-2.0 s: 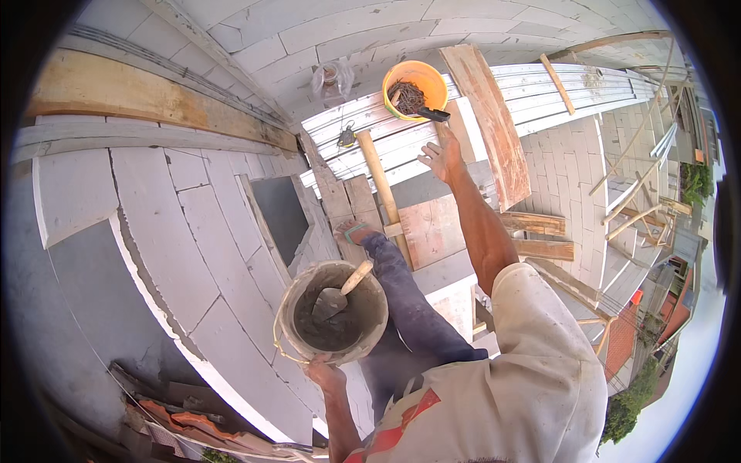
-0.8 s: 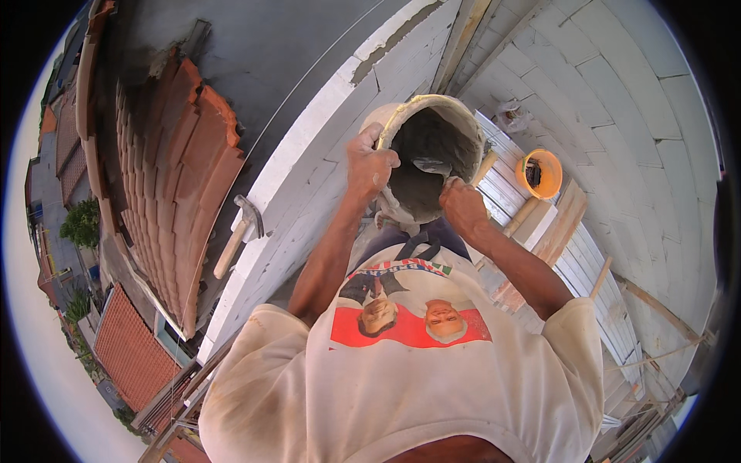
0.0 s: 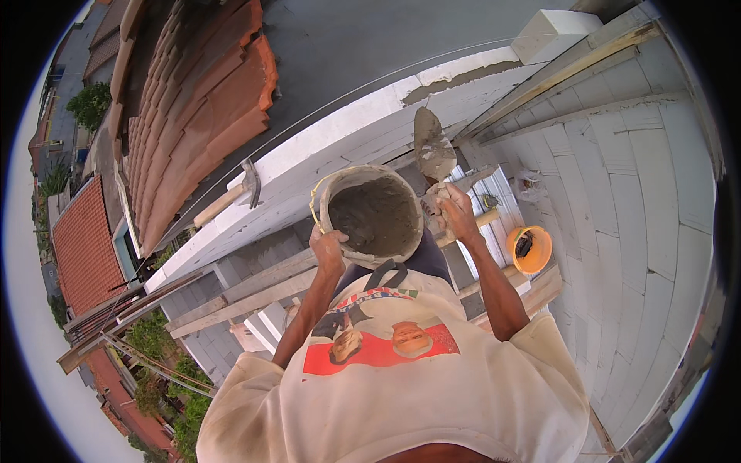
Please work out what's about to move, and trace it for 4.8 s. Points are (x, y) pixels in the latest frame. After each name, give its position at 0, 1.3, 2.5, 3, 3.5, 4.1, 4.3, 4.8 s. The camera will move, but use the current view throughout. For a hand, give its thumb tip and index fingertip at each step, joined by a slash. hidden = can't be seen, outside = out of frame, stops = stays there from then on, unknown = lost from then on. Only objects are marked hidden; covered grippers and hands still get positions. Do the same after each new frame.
gray mortar bucket: (370, 215) (304, 276) (320, 264) (334, 261) (330, 256) (336, 243) (343, 244) (352, 246)
trowel with wooden handle: (434, 160) (390, 158) (456, 98) (467, 113) (365, 220) (399, 209) (450, 147) (516, 76)
left hand: (342, 234)/(335, 222) (294, 304)/(291, 303) (313, 300)/(309, 299) (328, 296)/(319, 297) (322, 282)/(305, 274) (327, 276)/(317, 274) (330, 277)/(320, 277) (335, 277)/(333, 277)
right hand: (437, 198)/(434, 195) (387, 193)/(388, 180) (468, 125)/(468, 118) (478, 151)/(471, 136) (378, 241)/(379, 239) (416, 226)/(416, 227) (470, 176)/(464, 163) (537, 101)/(538, 91)

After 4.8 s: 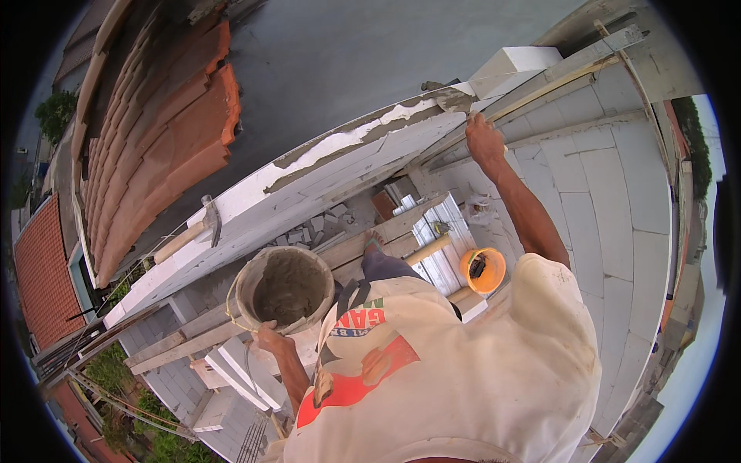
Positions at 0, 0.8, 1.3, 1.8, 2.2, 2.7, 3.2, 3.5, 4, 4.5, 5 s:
gray mortar bucket: (285, 289) (317, 255) (320, 256) (313, 246) (305, 249) (310, 253) (323, 247) (328, 245) (338, 241) (347, 239) (347, 243)
trowel with wooden handle: (456, 102) (363, 219) (330, 250) (328, 260) (433, 163) (480, 113) (511, 102) (484, 104) (487, 117) (531, 116) (526, 115)
left hand: (271, 321)/(269, 321) (294, 284)/(285, 276) (287, 278)/(282, 253) (282, 267)/(274, 255) (283, 272)/(273, 266) (292, 286)/(284, 284) (304, 279)/(297, 277) (309, 277)/(306, 276) (316, 272)/(309, 271) (321, 270)/(318, 269) (322, 276)/(318, 275)
right hand: (475, 129)/(477, 119) (391, 242)/(386, 229) (348, 272)/(345, 265) (349, 289)/(353, 279) (443, 192)/(454, 186) (493, 118)/(493, 127) (532, 112)/(526, 119) (510, 113)/(507, 121) (508, 123)/(508, 135) (552, 129)/(546, 137) (546, 124)/(539, 133)

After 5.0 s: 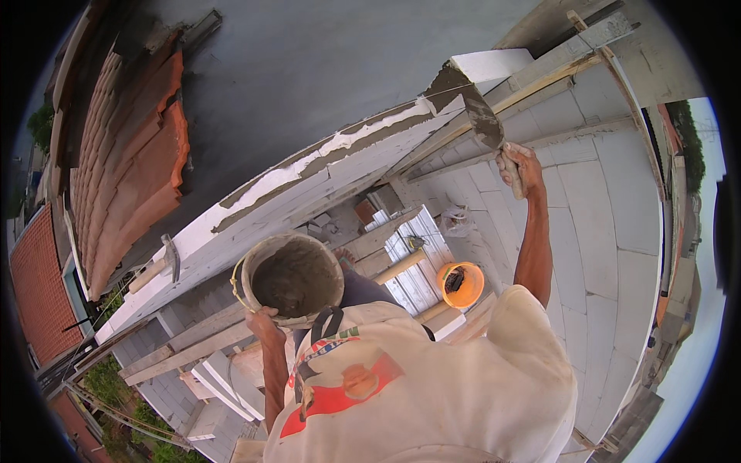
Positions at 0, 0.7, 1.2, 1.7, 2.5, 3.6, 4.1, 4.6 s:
gray mortar bucket: (292, 278) (298, 274) (305, 272) (311, 281) (301, 274) (370, 260) (382, 259) (386, 251)
trowel with wooden handle: (487, 130) (449, 171) (446, 116) (454, 175) (429, 175) (382, 271) stops
large white concrete block: hidden hidden hidden hidden hidden (351, 342) (335, 356) (348, 364)
left hand: (268, 311)/(264, 309) (274, 296)/(267, 285) (277, 293)/(276, 275) (284, 299)/(285, 287) (275, 289)/(277, 278) (337, 259)/(339, 255) (343, 255)/(343, 250) (301, 262)/(296, 257)
right hand: (506, 143)/(498, 153) (466, 190)/(460, 198) (464, 126)/(461, 138) (458, 203)/(464, 202) (406, 209)/(421, 208) (363, 317)/(363, 318) (327, 347)/(318, 357) (337, 374)/(338, 380)

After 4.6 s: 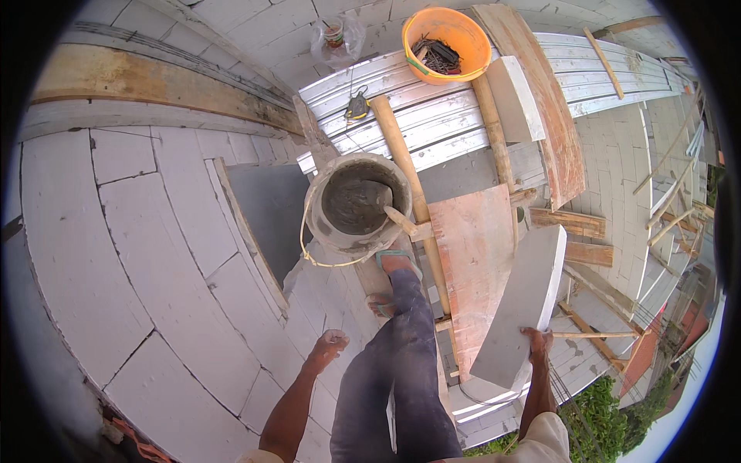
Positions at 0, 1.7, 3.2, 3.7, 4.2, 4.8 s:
large white concrete block: (522, 306) hidden (88, 434) (83, 422) hidden hidden

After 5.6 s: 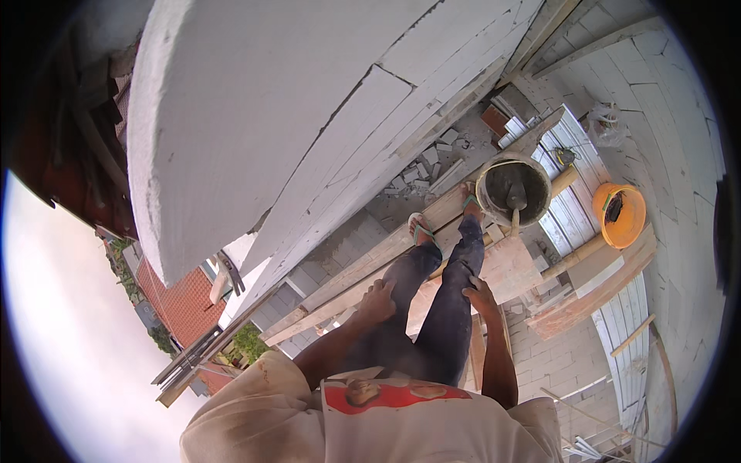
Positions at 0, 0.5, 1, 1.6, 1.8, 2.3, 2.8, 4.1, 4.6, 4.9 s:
claw hammer with wooden handle: (222, 280) (222, 280) (233, 272) (309, 344) (381, 364) hidden hidden (483, 352) (273, 307) (279, 271)
left hand: (392, 302)/(390, 279) (248, 280)/(226, 270) (247, 262)/(236, 253) (305, 356)/(297, 332) (246, 299)/(148, 253) (274, 52)/outside (272, 23)/outside (284, 31)/outside (291, 35)/outside (310, 36)/outside
right hand: (464, 284)/(471, 274) (453, 276)/(475, 278) (427, 299)/(443, 283) (323, 329)/(337, 292) (380, 344)/(408, 292) unknown

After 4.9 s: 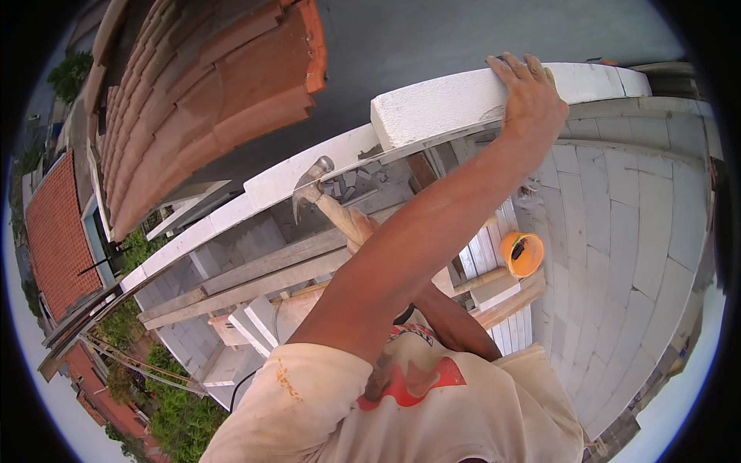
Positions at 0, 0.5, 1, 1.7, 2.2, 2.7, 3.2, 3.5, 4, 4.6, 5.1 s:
claw hammer with wooden handle: (331, 208) (328, 208) (359, 188) (633, 149) (608, 118) (529, 233) (426, 234) (362, 198) (355, 162) (353, 181) (353, 181)
left hand: (533, 113)/(541, 71) (530, 111)/(538, 69) (530, 105)/(537, 68) (514, 96)/(531, 65) (524, 98)/(535, 69) (541, 102)/(546, 72) (370, 283)/(367, 281) (320, 299)/(322, 298) (289, 317)/(292, 318) (308, 315)/(307, 305) (343, 264)/(331, 247)
right hand: (347, 247)/(349, 228) (350, 241)/(354, 211) (370, 250)/(376, 222) (629, 160)/(642, 143) (615, 135)/(625, 109) (510, 235)/(511, 236) (431, 249)/(434, 233) (371, 215)/(372, 192) (359, 174)/(356, 152) (345, 259)/(347, 240) (426, 254)/(430, 255)

